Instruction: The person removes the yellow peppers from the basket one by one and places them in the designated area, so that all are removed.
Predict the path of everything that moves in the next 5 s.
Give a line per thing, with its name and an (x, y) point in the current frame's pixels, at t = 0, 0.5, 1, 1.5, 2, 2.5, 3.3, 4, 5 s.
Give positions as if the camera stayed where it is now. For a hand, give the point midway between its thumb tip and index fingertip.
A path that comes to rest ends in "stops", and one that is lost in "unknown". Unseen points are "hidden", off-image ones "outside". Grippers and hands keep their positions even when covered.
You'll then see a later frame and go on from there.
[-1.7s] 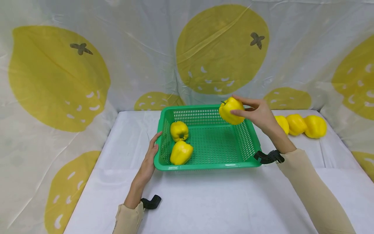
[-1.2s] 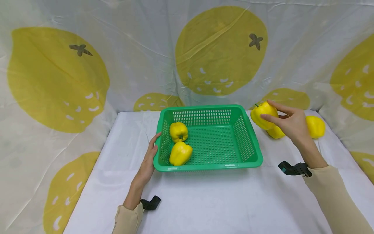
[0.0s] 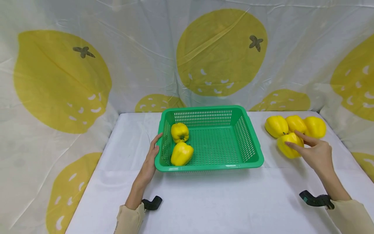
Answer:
right hand: (291, 137) (291, 140) (290, 141) (289, 141) (289, 141) (290, 139) (266, 113) (224, 102) (192, 112)

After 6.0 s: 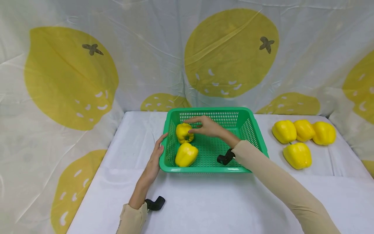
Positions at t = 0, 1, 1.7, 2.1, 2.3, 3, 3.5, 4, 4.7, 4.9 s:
yellow bell pepper: (185, 133) (185, 133) (185, 133) (189, 133) (193, 133) (205, 134) stops
right hand: (182, 128) (181, 131) (183, 132) (188, 131) (191, 131) (203, 131) (204, 132) (200, 132) (200, 137) (201, 137)

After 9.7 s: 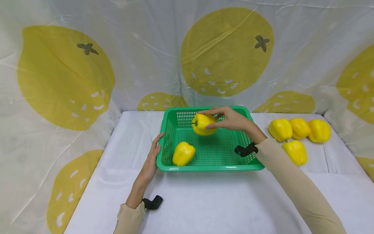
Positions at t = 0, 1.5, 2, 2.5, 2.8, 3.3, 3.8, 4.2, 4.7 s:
yellow bell pepper: (205, 124) (306, 129) (324, 137) (329, 149) (326, 152) (325, 153) stops
right hand: (199, 121) (292, 121) (313, 128) (324, 139) (321, 142) (320, 143) stops

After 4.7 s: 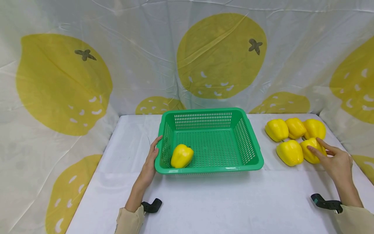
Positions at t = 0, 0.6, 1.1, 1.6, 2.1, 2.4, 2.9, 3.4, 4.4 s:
right hand: (314, 143) (314, 142) (315, 140) (303, 130) (278, 120) (268, 114) (246, 107) (221, 107) (188, 119)

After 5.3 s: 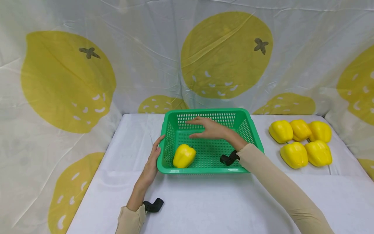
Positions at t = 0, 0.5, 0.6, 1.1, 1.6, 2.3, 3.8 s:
yellow bell pepper: (184, 156) (184, 156) (184, 156) (184, 156) (184, 157) (185, 155) (198, 139)
right hand: (183, 131) (180, 145) (180, 147) (181, 153) (181, 155) (183, 152) (196, 135)

